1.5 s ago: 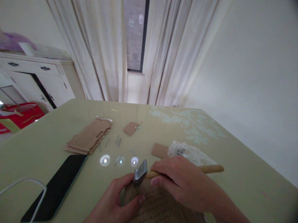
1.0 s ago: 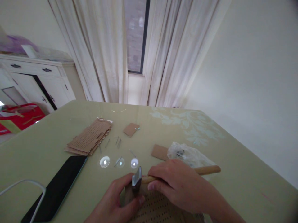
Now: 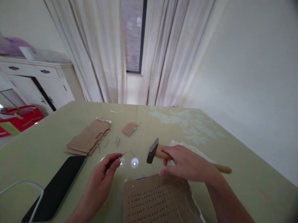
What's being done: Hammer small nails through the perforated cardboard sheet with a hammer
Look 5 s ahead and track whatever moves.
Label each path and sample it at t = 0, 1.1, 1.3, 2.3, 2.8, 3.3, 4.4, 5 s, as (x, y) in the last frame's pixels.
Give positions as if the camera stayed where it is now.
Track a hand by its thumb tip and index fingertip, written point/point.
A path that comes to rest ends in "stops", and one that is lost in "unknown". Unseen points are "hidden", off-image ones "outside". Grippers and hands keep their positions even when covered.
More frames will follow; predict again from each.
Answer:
hammer with wooden handle: (163, 154) (161, 159) (161, 159) (160, 159) (160, 158) (160, 158) (160, 157) (157, 162)
small steel nail: (123, 155) (137, 180) (134, 179) (131, 179) (133, 179) (133, 178) (132, 177) (136, 178)
left hand: (119, 160)/(121, 159) (132, 181)/(136, 180) (131, 178)/(135, 178) (131, 178)/(136, 180) (132, 179)/(138, 181) (133, 179)/(139, 182) (132, 177)/(137, 181) (134, 180)/(141, 181)
right hand: (161, 173)/(163, 164) (160, 179)/(165, 168) (159, 179)/(165, 169) (159, 179)/(164, 168) (159, 178)/(163, 167) (158, 178)/(162, 166) (158, 175)/(163, 165) (152, 168)/(155, 173)

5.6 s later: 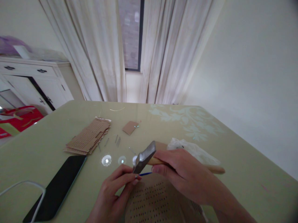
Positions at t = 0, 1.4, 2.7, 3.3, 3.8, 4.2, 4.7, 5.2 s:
hammer with wooden handle: (155, 161) (150, 160) (156, 150) (156, 150) (154, 149) (152, 151) (154, 149) (149, 152)
perforated cardboard sheet: (157, 200) (157, 200) (154, 190) (152, 188) stops
small steel nail: (137, 177) (136, 174) (134, 166) (134, 165) stops
left hand: (135, 179)/(143, 177) (134, 175)/(142, 177) (133, 170)/(138, 172) (133, 167)/(138, 171) (134, 167)/(139, 169) (131, 165)/(136, 167) (133, 165)/(139, 167) (134, 166)/(140, 167)
right hand: (152, 166)/(156, 173) (151, 162)/(152, 168) (152, 163)/(158, 157) (151, 155)/(157, 156) (152, 153)/(156, 158) (151, 155)/(154, 156) (149, 151)/(153, 159) (150, 154)/(150, 162)

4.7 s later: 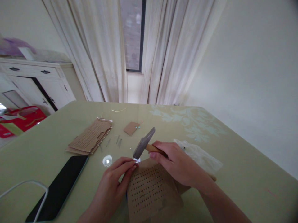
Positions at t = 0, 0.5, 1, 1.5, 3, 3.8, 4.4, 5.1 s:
perforated cardboard sheet: (154, 187) (154, 187) (154, 187) (154, 187) (151, 188) (154, 178) (158, 179) (156, 180)
small steel nail: (135, 164) (136, 164) (137, 165) (135, 165) (123, 159) (118, 162) (123, 169) (121, 166)
left hand: (134, 166)/(140, 168) (135, 167)/(141, 168) (136, 168)/(142, 168) (134, 167)/(140, 164) (126, 162)/(130, 169) (122, 164)/(127, 173) (126, 171)/(132, 175) (125, 168)/(132, 172)
right hand: (151, 152)/(154, 160) (152, 155)/(151, 163) (151, 156)/(151, 163) (155, 148)/(157, 155) (142, 166)/(152, 157) (148, 162)/(155, 155) (152, 162)/(158, 156) (149, 160)/(156, 155)

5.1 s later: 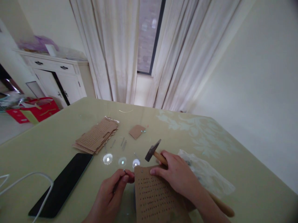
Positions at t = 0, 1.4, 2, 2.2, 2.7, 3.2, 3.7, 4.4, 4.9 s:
hammer with wooden handle: (161, 159) (180, 174) (176, 176) (176, 176) (177, 175) (178, 175) (173, 172) (162, 170) (152, 176)
perforated cardboard sheet: (160, 195) (163, 211) (157, 214) (157, 215) (157, 215) (159, 215) (156, 212) stops
small steel nail: (125, 172) (137, 192) (131, 180) (131, 179) (133, 180) (137, 186) (138, 186) (137, 184) (135, 189)
left hand: (128, 175)/(134, 181) (133, 193)/(141, 198) (134, 183)/(136, 184) (132, 182)/(135, 190) (134, 183)/(138, 191) (134, 188)/(140, 194) (136, 188)/(142, 193) (135, 189)/(143, 187) (135, 190)/(143, 188)
right hand: (153, 169)/(161, 165) (190, 194)/(173, 173) (175, 199)/(168, 176) (175, 199)/(169, 176) (175, 198)/(168, 172) (174, 184)/(172, 174) (171, 174)/(172, 180) (160, 176)/(159, 181) (155, 178)/(155, 185)

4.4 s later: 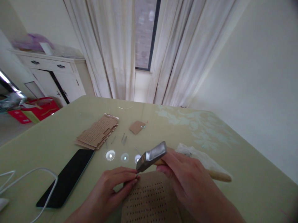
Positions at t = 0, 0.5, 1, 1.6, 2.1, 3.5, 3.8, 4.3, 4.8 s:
hammer with wooden handle: (161, 161) (152, 168) (152, 165) (150, 167) (168, 152) (166, 154) (164, 157) (157, 166) (157, 164)
small steel nail: (137, 151) (137, 151) (137, 151) (137, 151) hidden (131, 162) (132, 166) (138, 172) (139, 173)
left hand: (136, 180)/(143, 178) (136, 181)/(144, 179) (135, 181)/(139, 182) (134, 189)/(137, 174) (129, 164)/(133, 160) (129, 161)/(129, 160) (132, 168)/(134, 172) (137, 173)/(140, 178) (138, 174)/(140, 180)
right hand: (159, 167)/(158, 172) (155, 169)/(154, 175) (154, 169)/(154, 176) (150, 172)/(149, 176) (169, 154)/(167, 158) (165, 156)/(164, 160) (163, 158)/(161, 162) (159, 167)/(160, 170) (159, 165)/(160, 170)

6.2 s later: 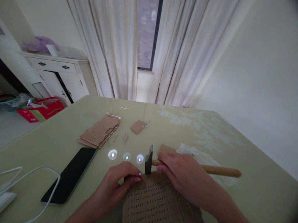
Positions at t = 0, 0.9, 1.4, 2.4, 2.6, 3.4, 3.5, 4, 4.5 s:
hammer with wooden handle: (157, 163) (166, 161) (154, 170) (156, 167) (155, 170) stops
small steel nail: hidden hidden hidden hidden hidden (129, 145) (128, 150) (128, 155) (135, 173)
left hand: (139, 176)/(140, 181) (139, 178)/(143, 181) (139, 179)/(141, 186) (138, 189)/(140, 169) (134, 173)/(138, 163) (125, 153)/(130, 151) (125, 154)/(129, 156) (126, 157)/(129, 159) (138, 173)/(140, 178)
right hand: (160, 164)/(161, 168) (160, 165)/(158, 171) (156, 172)/(157, 177) (157, 170)/(158, 174) (158, 172)/(159, 176) (158, 172)/(160, 177) (158, 172)/(159, 177) (158, 170)/(159, 177) (160, 174)/(162, 178)

